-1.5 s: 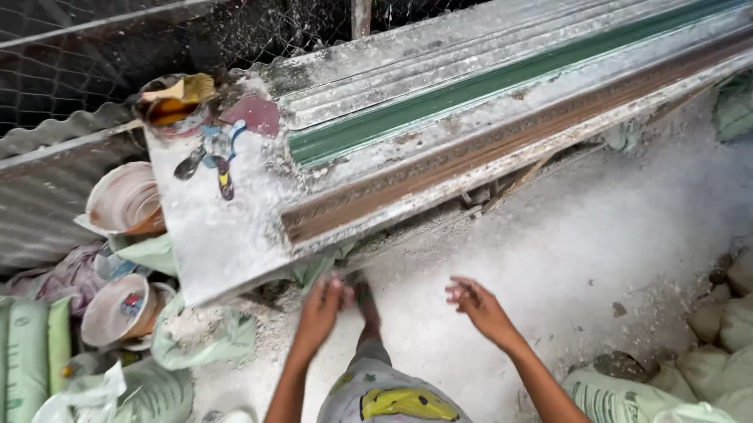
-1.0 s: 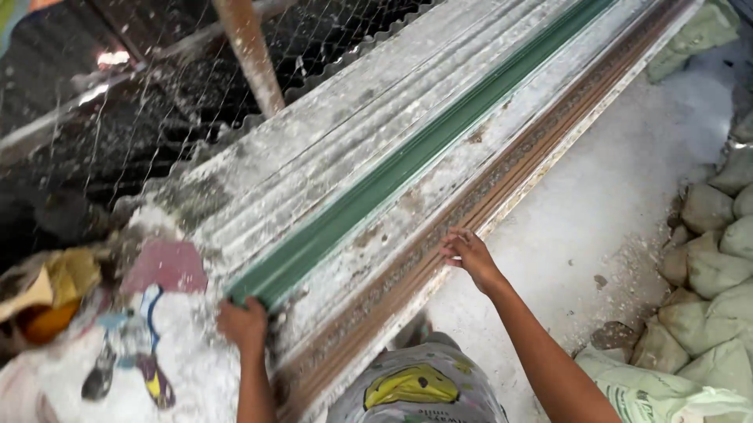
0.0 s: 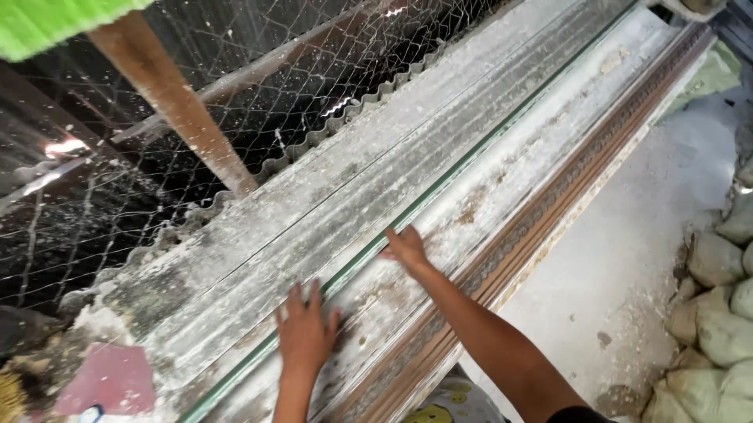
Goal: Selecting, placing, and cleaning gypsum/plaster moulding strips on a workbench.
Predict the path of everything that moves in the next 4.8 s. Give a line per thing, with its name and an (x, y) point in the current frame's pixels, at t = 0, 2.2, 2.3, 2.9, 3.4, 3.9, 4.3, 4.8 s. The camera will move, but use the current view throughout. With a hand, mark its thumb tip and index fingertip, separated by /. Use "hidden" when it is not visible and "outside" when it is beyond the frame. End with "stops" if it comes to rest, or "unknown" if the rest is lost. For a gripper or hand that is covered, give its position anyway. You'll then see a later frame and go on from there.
green moulding mould with grey back: (418, 207) (350, 143) (350, 145) (362, 137) stops
grey ribbed moulding mould: (400, 188) (400, 188) (400, 188) (400, 188) (400, 188) (394, 171) (400, 217) (403, 230)
left hand: (337, 309)/(312, 279) (310, 161)/(279, 159) (311, 163)/(280, 157) (212, 319)/(173, 335) (171, 341)/(146, 363) (140, 345)/(154, 364) unknown

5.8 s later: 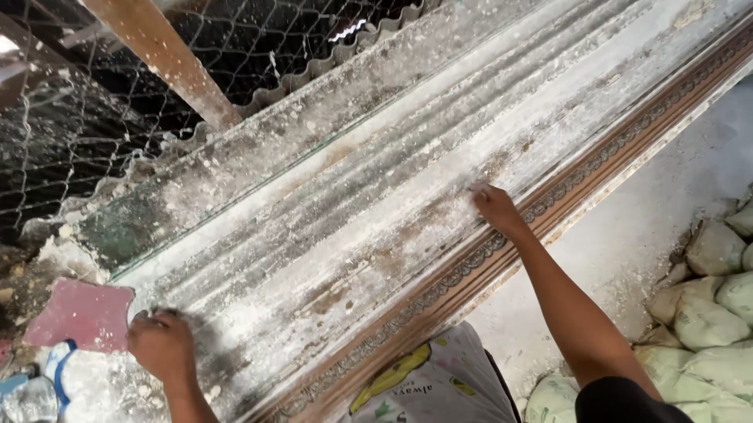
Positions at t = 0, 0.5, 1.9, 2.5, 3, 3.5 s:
grey ribbed moulding mould: (400, 150) (419, 134) stops
brown ornate moulding mould with grey back: (494, 244) (478, 306) (474, 369) (500, 260) (507, 239) (492, 255)
left hand: (158, 316)/(153, 326) outside outside (371, 314)/(371, 291) (378, 305)/(361, 285) (385, 301)/(378, 272)
right hand: (475, 194)/(470, 190) (487, 268)/(498, 246) (456, 261)/(471, 256) (452, 237)/(441, 249) (457, 234)/(441, 254) (447, 230)/(444, 252)

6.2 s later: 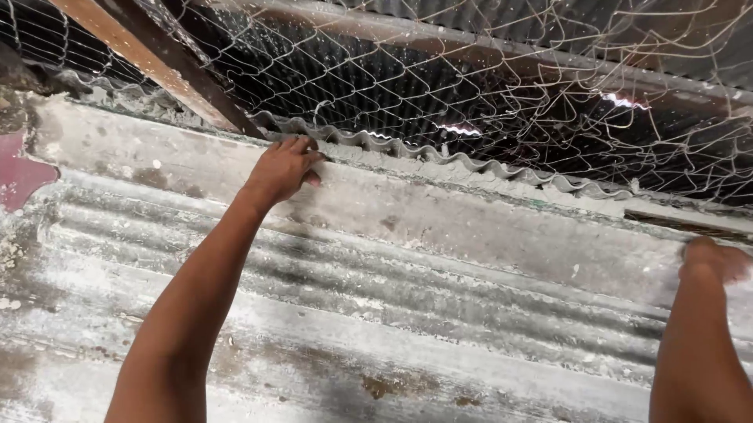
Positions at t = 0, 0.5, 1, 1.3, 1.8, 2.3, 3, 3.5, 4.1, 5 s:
grey ribbed moulding mould: (412, 294) (412, 294) (412, 294) (419, 285) (475, 309) (488, 326) (462, 224) (444, 218) (369, 179) (369, 179)
left hand: (319, 180)/(322, 161) (313, 247)/(334, 172) (320, 266)/(309, 232) (332, 317)/(344, 248) (327, 328)/(314, 280) (293, 315)/(294, 313) (351, 179)/(333, 175) (348, 204)/(346, 177) (313, 417)/(319, 385) outside

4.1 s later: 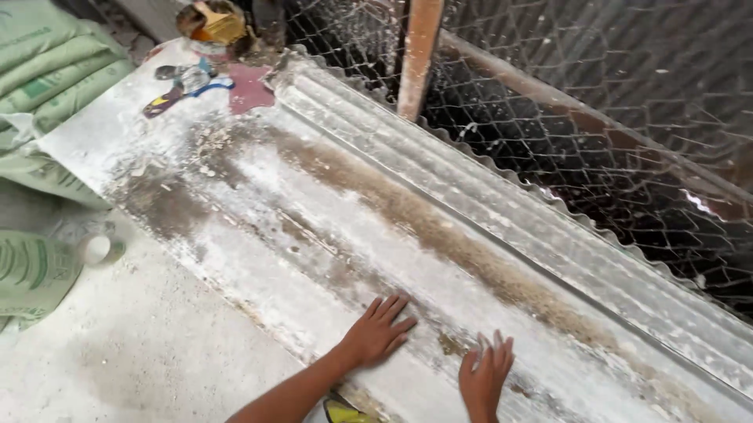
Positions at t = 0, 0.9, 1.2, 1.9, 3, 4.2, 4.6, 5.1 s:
putty knife with purple and yellow handle: (168, 99) (168, 99) (168, 99) (177, 83) (168, 83) (141, 71) stops
curved blue and white scraper: (213, 85) (213, 85) (213, 85) (213, 85) (213, 85) (228, 71) (224, 87) (220, 106)
left hand: (406, 335)/(414, 315) (145, 241)/(156, 237) (162, 240)/(172, 239) (169, 102)/(168, 82) (156, 97)/(169, 83) (213, 85)/(224, 79) (249, 94)/(275, 61) (251, 58)/(265, 52)
right hand: (473, 351)/(484, 335) (244, 256)/(244, 247) (224, 232)/(229, 221) (227, 218)/(233, 217) (157, 197)/(170, 189) (204, 183)/(218, 179) (209, 186)/(221, 179) (209, 187)/(224, 182)

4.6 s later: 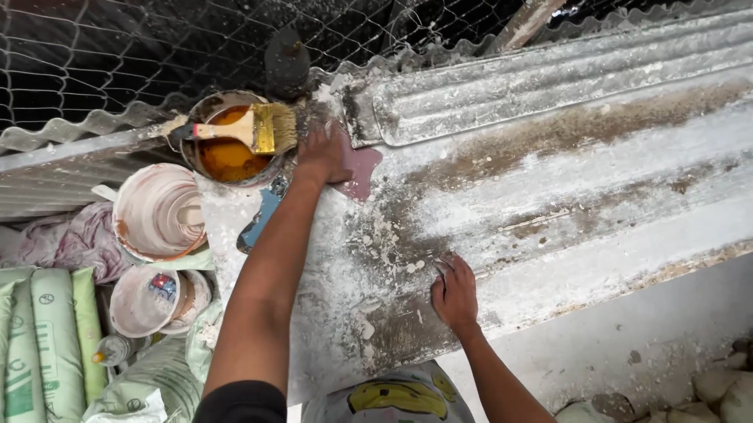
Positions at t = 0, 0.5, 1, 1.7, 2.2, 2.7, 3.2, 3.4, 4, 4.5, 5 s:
pink flat scraper: (354, 165) (343, 172) (338, 225) (330, 310) (349, 331) (347, 327) (263, 291) (157, 264) (217, 216) (213, 227) (213, 227)
putty knife with purple and yellow handle: (260, 268) (260, 268) (260, 268) (260, 268) (260, 268) (260, 268) (260, 268) (260, 268) (258, 249) (251, 253) (251, 253)
curved blue and white scraper: (322, 195) (339, 215) (339, 215) (339, 215) (339, 215) (339, 215) (339, 215) (339, 215) (339, 215) (319, 219) (280, 265)
left hand: (355, 177)/(332, 121) (326, 142)/(319, 123) (338, 187)/(326, 166) (323, 323)/(316, 301) (341, 319)/(341, 312) (342, 313)/(336, 294) (265, 275)/(251, 257) (161, 247)/(144, 229) (220, 230)/(223, 238) (227, 273)/(231, 274) outside
right hand: (440, 281)/(439, 266) (440, 281)/(438, 265) (439, 284)/(436, 268) (440, 283)/(438, 268) (442, 291)/(440, 276) (445, 295)/(442, 278) (437, 285)/(436, 271) (389, 269)/(387, 252) (257, 265)/(264, 240) (345, 222)/(349, 209) (272, 333)/(274, 316)

